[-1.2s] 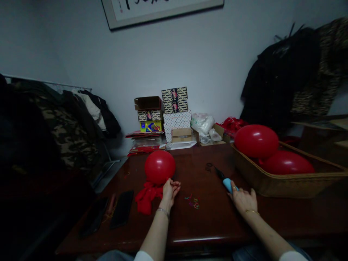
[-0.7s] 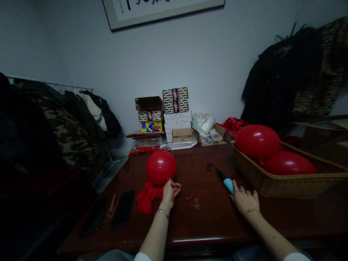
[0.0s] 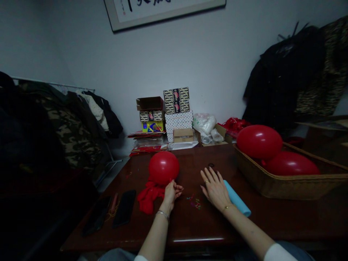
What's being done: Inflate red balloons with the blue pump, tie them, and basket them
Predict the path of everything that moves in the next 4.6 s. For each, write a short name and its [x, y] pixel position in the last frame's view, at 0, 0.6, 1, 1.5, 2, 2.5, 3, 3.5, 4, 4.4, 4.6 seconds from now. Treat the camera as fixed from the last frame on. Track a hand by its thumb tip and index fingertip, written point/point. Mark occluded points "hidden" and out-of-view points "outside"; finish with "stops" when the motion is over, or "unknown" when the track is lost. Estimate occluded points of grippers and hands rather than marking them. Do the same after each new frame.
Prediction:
inflated red balloon: [164, 168] [168, 168] [168, 168] [169, 168] [182, 175] [180, 183] [173, 181] [172, 188] [167, 198] stops
left hand: [174, 180]/[175, 186] [174, 181]/[175, 188] [174, 181]/[174, 189] [175, 182]/[176, 189] [184, 190]/[180, 201] [172, 182]/[175, 178] [167, 184]/[171, 177] [167, 188]/[171, 180] [165, 192]/[170, 183] [166, 192]/[171, 184] [168, 191]/[174, 183]
right hand: [203, 185]/[201, 171] [220, 192]/[217, 182] [228, 192]/[224, 181] [213, 185]/[210, 172] [181, 193]/[176, 175] [180, 190]/[176, 170] [178, 187]/[180, 169] [171, 198]/[172, 176] [174, 212]/[175, 177] [164, 211]/[171, 175] [167, 214]/[175, 172]

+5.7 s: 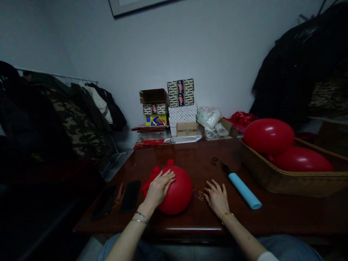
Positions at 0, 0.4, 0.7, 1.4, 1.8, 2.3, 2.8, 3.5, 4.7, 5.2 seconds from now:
right hand: [206, 193]/[204, 190] [206, 191]/[202, 191] [194, 178]/[191, 177] [183, 179]/[179, 178] [186, 180]/[182, 180] [189, 172]/[186, 173] [185, 178]/[180, 179] [183, 189]/[184, 195] [211, 180]/[211, 176] [202, 189]/[199, 190]

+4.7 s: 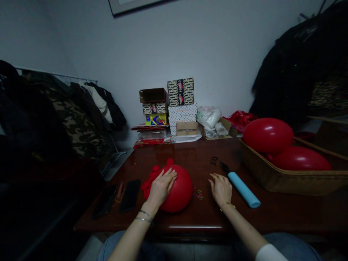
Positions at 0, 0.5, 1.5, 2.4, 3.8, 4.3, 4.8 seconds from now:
right hand: [211, 179]/[210, 175] [202, 188]/[199, 189] [203, 187]/[201, 188] [203, 188]/[201, 187] [185, 177]/[183, 178] stops

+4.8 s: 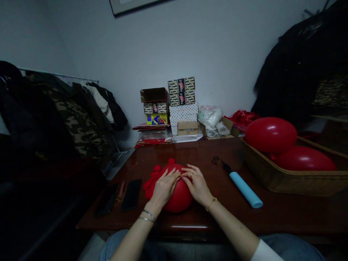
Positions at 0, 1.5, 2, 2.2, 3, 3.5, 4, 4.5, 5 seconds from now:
left hand: [177, 180]/[181, 175] [177, 181]/[181, 176] [177, 181]/[182, 178] [178, 181]/[183, 177] [178, 181]/[182, 176] [174, 177]/[175, 177] stops
right hand: [185, 177]/[181, 178] [185, 180]/[182, 176] [183, 180]/[179, 178] [185, 176]/[180, 171] [184, 175]/[182, 173] [175, 183]/[175, 171] [174, 181]/[172, 171] [174, 179]/[171, 172] [174, 180]/[170, 174]

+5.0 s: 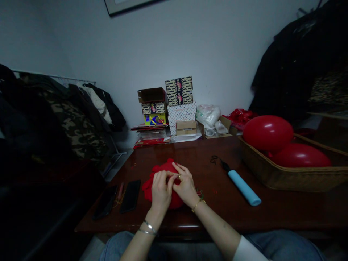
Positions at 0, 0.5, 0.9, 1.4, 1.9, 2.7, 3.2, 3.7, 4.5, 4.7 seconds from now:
left hand: [173, 176]/[173, 179] [173, 176]/[172, 178] [174, 174]/[176, 174] [173, 180]/[176, 177] [173, 181]/[176, 180] [171, 177]/[171, 178] [173, 187]/[169, 186] [166, 180]/[173, 176] [176, 182]/[178, 176] [177, 182]/[180, 179]
right hand: [172, 180]/[168, 174] [172, 179]/[169, 177] [173, 181]/[168, 177] [175, 182]/[171, 181] [176, 183]/[171, 180] [173, 185]/[172, 185] [175, 183]/[174, 183] [176, 181]/[175, 180] [177, 182]/[174, 187] [183, 180]/[177, 177]

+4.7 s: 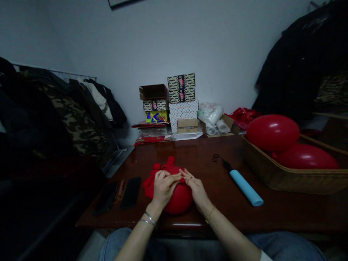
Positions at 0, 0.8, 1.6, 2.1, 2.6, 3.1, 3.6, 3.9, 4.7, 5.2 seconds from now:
left hand: [178, 180]/[181, 178] [176, 182]/[186, 178] [174, 179]/[179, 175] [174, 179]/[176, 178] [175, 177]/[177, 177] [174, 182]/[175, 180] [174, 186]/[176, 186] [175, 188]/[176, 190] [169, 182]/[169, 182] [175, 182]/[176, 172]
right hand: [185, 178]/[178, 176] [183, 176]/[181, 179] [185, 171]/[183, 163] [177, 181]/[178, 171] [177, 182]/[176, 183] [175, 183]/[176, 184] [172, 187]/[173, 186] [172, 188]/[173, 187] [175, 181]/[174, 181] [175, 181]/[172, 180]

